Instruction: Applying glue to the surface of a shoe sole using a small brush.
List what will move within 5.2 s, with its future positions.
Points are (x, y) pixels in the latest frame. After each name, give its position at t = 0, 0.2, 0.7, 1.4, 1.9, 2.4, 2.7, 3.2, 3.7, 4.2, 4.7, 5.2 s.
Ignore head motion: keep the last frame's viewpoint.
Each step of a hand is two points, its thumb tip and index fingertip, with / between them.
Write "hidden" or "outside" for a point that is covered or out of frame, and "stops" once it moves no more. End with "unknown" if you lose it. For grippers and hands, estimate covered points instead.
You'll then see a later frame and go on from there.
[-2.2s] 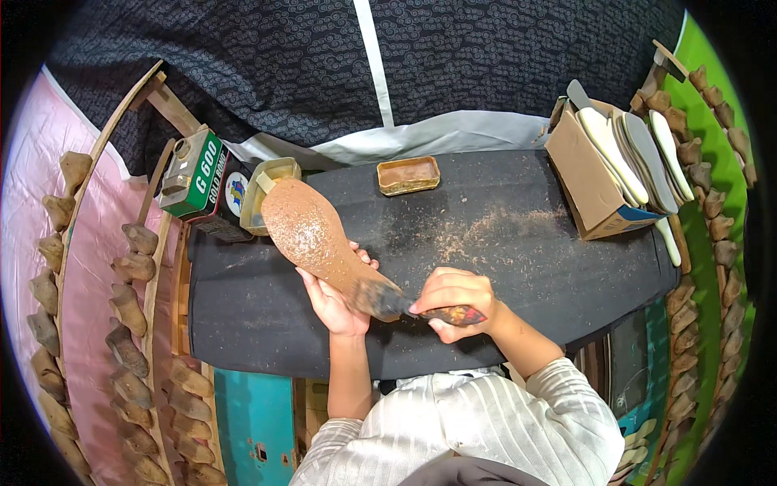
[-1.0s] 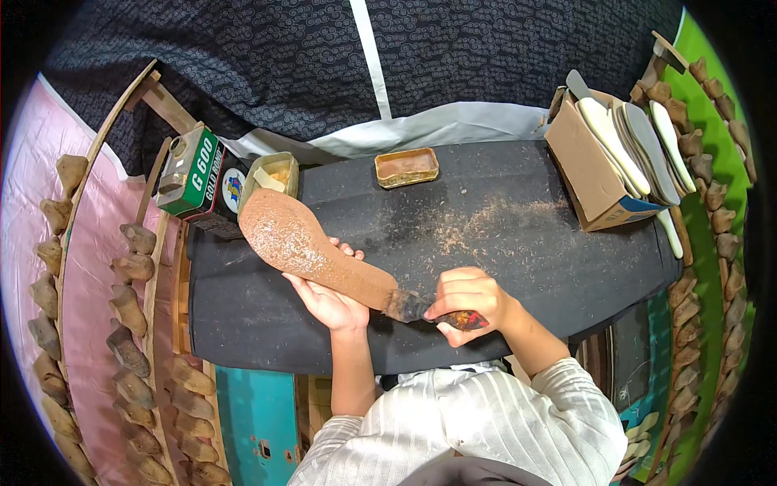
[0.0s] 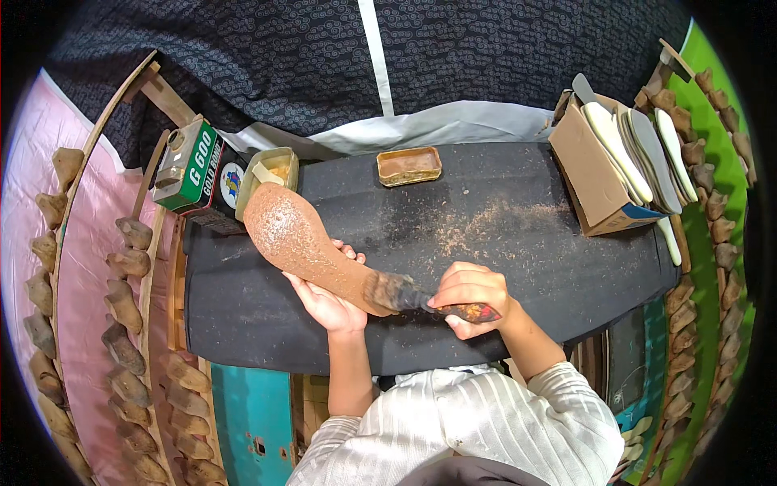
brown shoe sole: (312, 254) (311, 255) (342, 245) (330, 247) (326, 248) (330, 245) (341, 244) (337, 242) (334, 245) (329, 247) (307, 254) (301, 255)
glue brush with a dark red handle: (431, 303) (440, 312) (425, 267) (447, 245) (432, 160) (439, 157) (410, 215) (416, 260) (407, 276) (411, 301) (421, 314) (429, 311)
left hand: (283, 273)/(317, 238) (281, 272)/(316, 238) (307, 265)/(338, 232) (299, 267)/(338, 237) (295, 272)/(339, 246) (300, 268)/(342, 244) (308, 269)/(353, 245) (302, 274)/(340, 241) (304, 274)/(335, 240) (297, 275)/(330, 244) (278, 280)/(315, 245) (274, 280)/(309, 247)
right hand: (445, 320)/(435, 309) (446, 323)/(440, 312) (433, 296)/(432, 269) (457, 248)/(453, 239) (422, 154)/(430, 152) (446, 165)/(446, 154) (428, 234)/(426, 212) (422, 282)/(421, 258) (417, 295)/(413, 274) (420, 316)/(413, 300) (428, 325)/(419, 313) (439, 322)/(430, 311)

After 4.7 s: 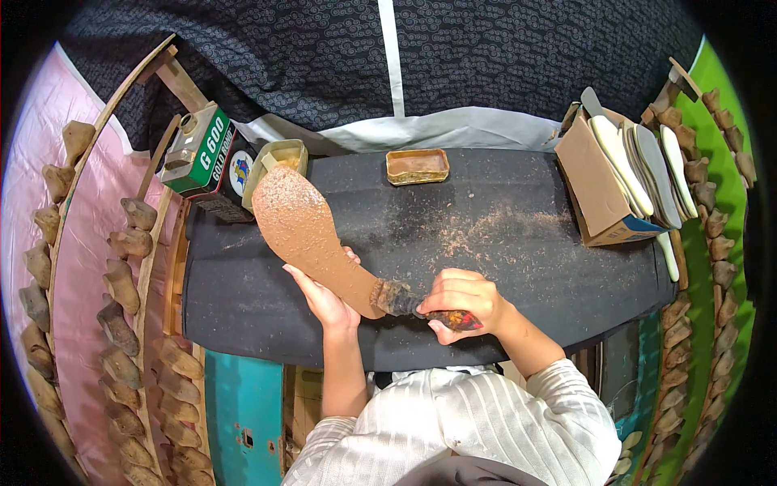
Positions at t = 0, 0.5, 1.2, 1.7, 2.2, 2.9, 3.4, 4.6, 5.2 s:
brown shoe sole: (312, 244) (306, 244) (318, 239) (312, 244) (329, 243) (336, 244) (369, 253) (428, 433) outside
glue brush with a dark red handle: (424, 307) (431, 305) (401, 301) (452, 237) (440, 162) (447, 170) (435, 172) stops
left hand: (282, 267)/(321, 236) (277, 268)/(315, 237) (287, 263)/(326, 234) (282, 267)/(321, 240) (297, 264)/(340, 240) (304, 264)/(347, 243) (329, 270)/(378, 256) (440, 450)/(400, 444) outside
right hand: (429, 320)/(422, 307) (440, 318)/(432, 306) (420, 318)/(408, 303) (455, 241)/(451, 231) (441, 164)/(443, 159) (454, 178)/(466, 162) (439, 236)/(439, 220) (442, 426)/(430, 419) outside

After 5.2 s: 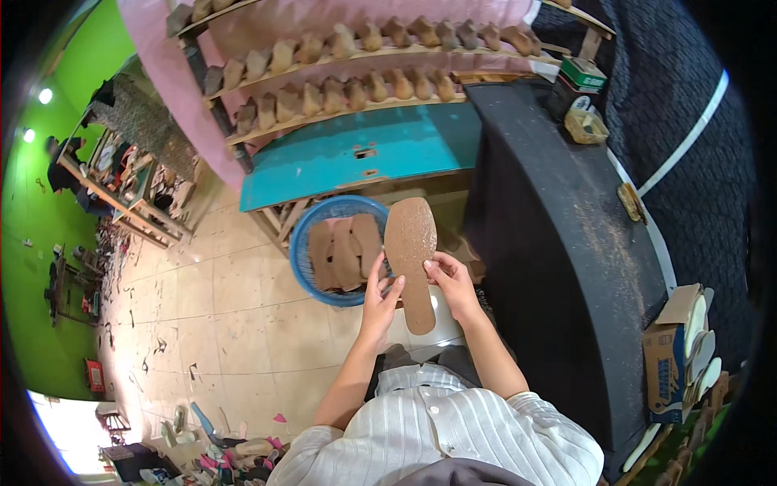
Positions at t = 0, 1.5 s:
brown shoe sole: (413, 262) (348, 226)
left hand: (405, 279)/(383, 255) (327, 249)/(324, 225)
right hand: (426, 265)/(423, 259) (374, 229)/(384, 222)

